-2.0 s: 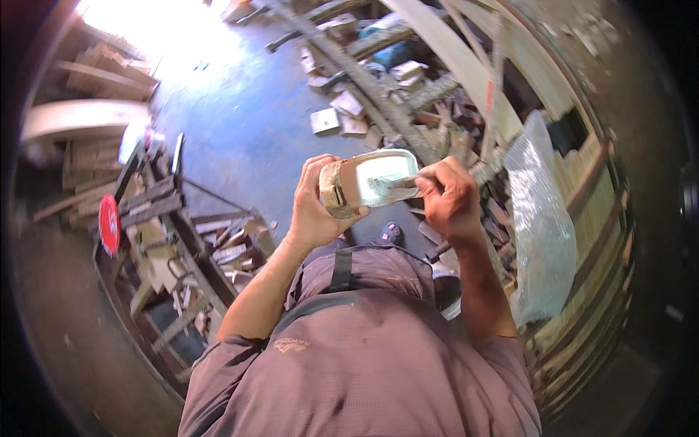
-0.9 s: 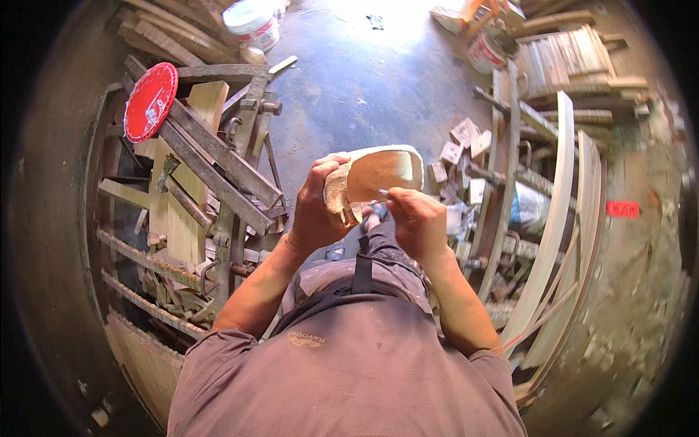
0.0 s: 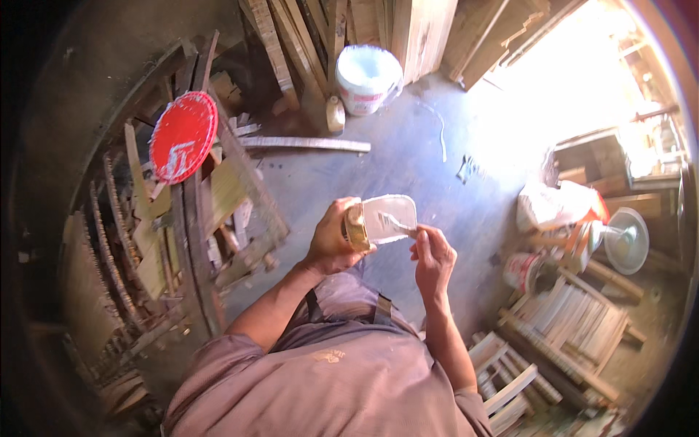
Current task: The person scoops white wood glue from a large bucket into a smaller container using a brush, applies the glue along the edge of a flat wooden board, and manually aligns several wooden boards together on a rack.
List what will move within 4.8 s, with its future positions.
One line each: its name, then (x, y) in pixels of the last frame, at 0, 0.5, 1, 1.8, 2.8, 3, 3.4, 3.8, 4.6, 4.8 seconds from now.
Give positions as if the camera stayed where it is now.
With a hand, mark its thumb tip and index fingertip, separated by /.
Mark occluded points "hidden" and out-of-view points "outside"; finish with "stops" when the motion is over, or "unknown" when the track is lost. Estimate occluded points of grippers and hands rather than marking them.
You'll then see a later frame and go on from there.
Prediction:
cut-open plastic jug used as glue container: (379, 221) (379, 80) (352, 59) (346, 61) (352, 54) (357, 48) (346, 55) (349, 64) stops
glue brush: (401, 227) (412, 84) (399, 59) (377, 72) (367, 64) (372, 56) (378, 63) (374, 74) (377, 68) (374, 67)
left hand: (373, 248)/(360, 204) (379, 104)/(359, 69) (363, 72)/(338, 55) (347, 69)/(336, 56) (348, 60)/(343, 48) (352, 54)/(348, 41) (344, 61)/(336, 50) (347, 70)/(339, 59) stops
right hand: (421, 234)/(418, 229) (444, 82)/(437, 88) (414, 55)/(412, 61) (388, 67)/(384, 71) (384, 66)/(373, 62) (387, 58)/(378, 54) (383, 62)/(383, 63) (386, 68)/(383, 73) (388, 69)/(382, 67) (380, 69)/(378, 69)

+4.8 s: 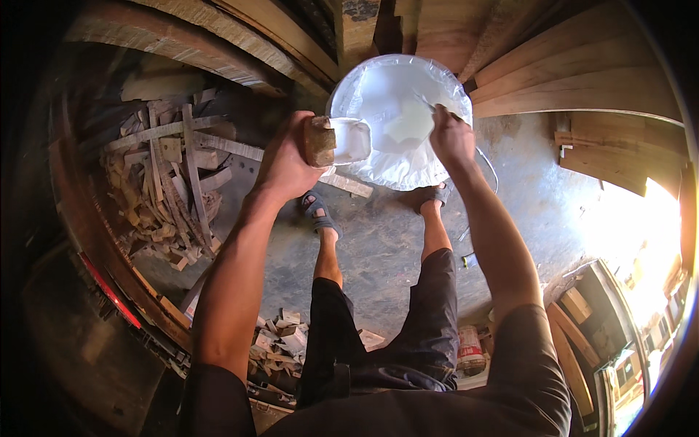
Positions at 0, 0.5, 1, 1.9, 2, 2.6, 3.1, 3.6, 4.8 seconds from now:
glue brush: (428, 105) (400, 144) (386, 153) (368, 144) (366, 150) (431, 112) (403, 143) (389, 151) (389, 150)
right hand: (436, 119)/(435, 110) (431, 153)/(420, 147) (421, 176)/(404, 159) (399, 158)/(386, 146) (398, 166)/(379, 152) (435, 126)/(430, 119) (436, 152)/(425, 145) (429, 177)/(411, 158) (429, 175)/(410, 159)

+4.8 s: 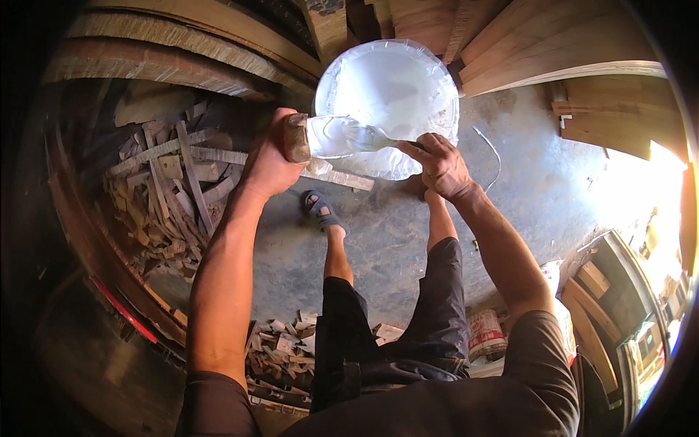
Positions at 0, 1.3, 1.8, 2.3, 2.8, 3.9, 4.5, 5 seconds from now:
glue brush: (379, 139) (377, 140) (400, 122) (360, 137) (406, 108) (368, 140) (366, 139) (402, 88)
right hand: (423, 159)/(401, 145) (413, 163)/(397, 148) (409, 122)/(405, 121) (398, 154)/(378, 142) (429, 125)/(418, 109) (415, 154)/(390, 145) (394, 135)/(390, 139) (409, 99)/(412, 103)

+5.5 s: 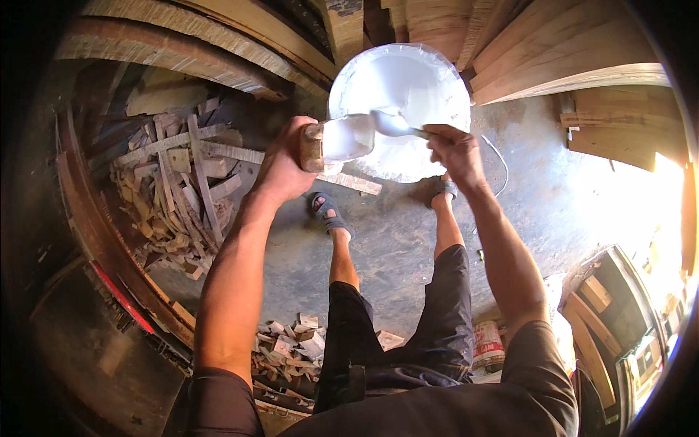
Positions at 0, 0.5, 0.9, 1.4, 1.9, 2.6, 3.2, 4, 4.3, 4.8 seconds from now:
cut-open plastic jug used as glue container: (337, 141) (333, 142) (324, 145) (323, 149) (326, 147) (327, 149) (320, 152) (323, 149) stops
glue brush: (402, 128) (390, 138) (366, 143) (422, 98) (406, 129) (403, 145) (413, 129) (388, 141) (366, 142) (392, 157)
left hand: (321, 161)/(315, 126) (319, 164)/(314, 125) (312, 171)/(307, 129) (311, 176)/(299, 137) (313, 174)/(304, 133) (314, 172)/(306, 134) (308, 178)/(296, 141) (306, 173)/(302, 138) stops
right hand: (432, 138)/(422, 129) (424, 156)/(407, 144) (394, 146)/(390, 144) (433, 108)/(432, 108) (434, 135)/(426, 133) (436, 168)/(419, 151) (441, 130)/(437, 128) (415, 140)/(412, 134) (394, 164)/(380, 149) (425, 185)/(409, 165)

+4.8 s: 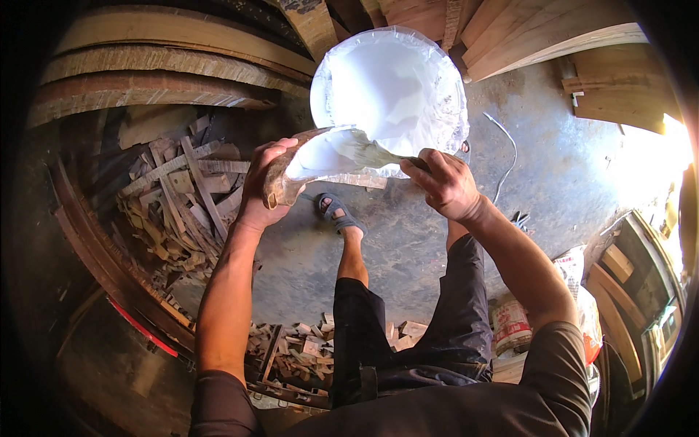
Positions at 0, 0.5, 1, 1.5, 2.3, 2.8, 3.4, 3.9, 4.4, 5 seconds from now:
cut-open plastic jug used as glue container: (312, 160) (314, 172) (308, 173) (320, 167) (319, 165) (315, 163) (315, 186) (277, 257) (265, 271) (255, 302)
glue brush: (384, 156) (406, 130) (379, 163) (364, 169) (384, 134) (367, 145) (362, 184) (330, 268) (306, 257) (261, 268)
left hand: (301, 182)/(288, 148) (280, 188)/(278, 166) (263, 178)/(278, 167) (289, 194)/(283, 175) (296, 193)/(294, 177) (302, 189)/(296, 169) (297, 212)/(278, 193) (280, 286)/(231, 260) (274, 305)/(260, 289) (270, 322)/(241, 319)
right hand: (424, 181)/(404, 163) (437, 133)/(432, 127) (407, 165)/(399, 160) (406, 199)/(389, 179) (406, 109)/(402, 110) (380, 115)/(377, 119) (403, 215)/(385, 197) (386, 291)/(365, 277) (359, 193)/(363, 183) (358, 183)/(361, 178)

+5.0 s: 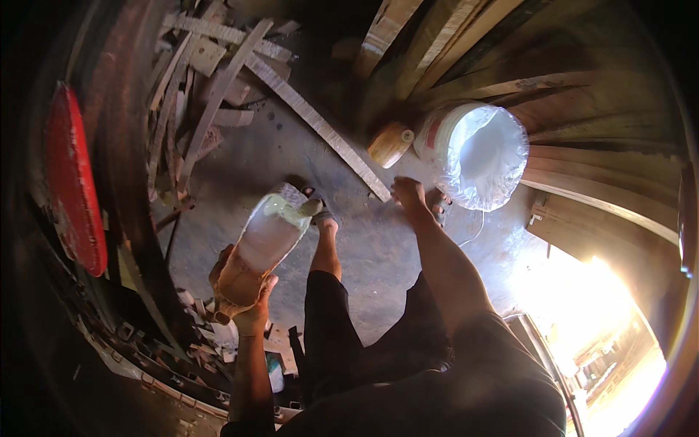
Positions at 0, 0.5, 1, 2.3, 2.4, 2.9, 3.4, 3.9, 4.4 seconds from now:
cut-open plastic jug used as glue container: (263, 245) (271, 263) (152, 397) (84, 315) (85, 319) stops
glue brush: (306, 208) (323, 217) (165, 389) (109, 350) stops
yellow-brown plastic jug with handle: (390, 144) (397, 150) (424, 212) (341, 396) (316, 409) outside outside outside outside
small round jug cap: (407, 135) (428, 151) (455, 172) (372, 388) (346, 405) outside hidden hidden hidden
left hand: (271, 279)/(230, 259) (290, 290)/(245, 270) (193, 404)/(140, 379) (87, 298)/(76, 282) (86, 301)/(75, 282) (70, 324)/(56, 303) outside/(141, 436) outside (132, 431)/(122, 421)
right hand: (390, 187)/(392, 185) (394, 155)/(399, 152) (448, 207)/(454, 206) (384, 390)/(389, 392) (362, 404)/(370, 401) outside outside outside/(133, 436) outside/(133, 430)

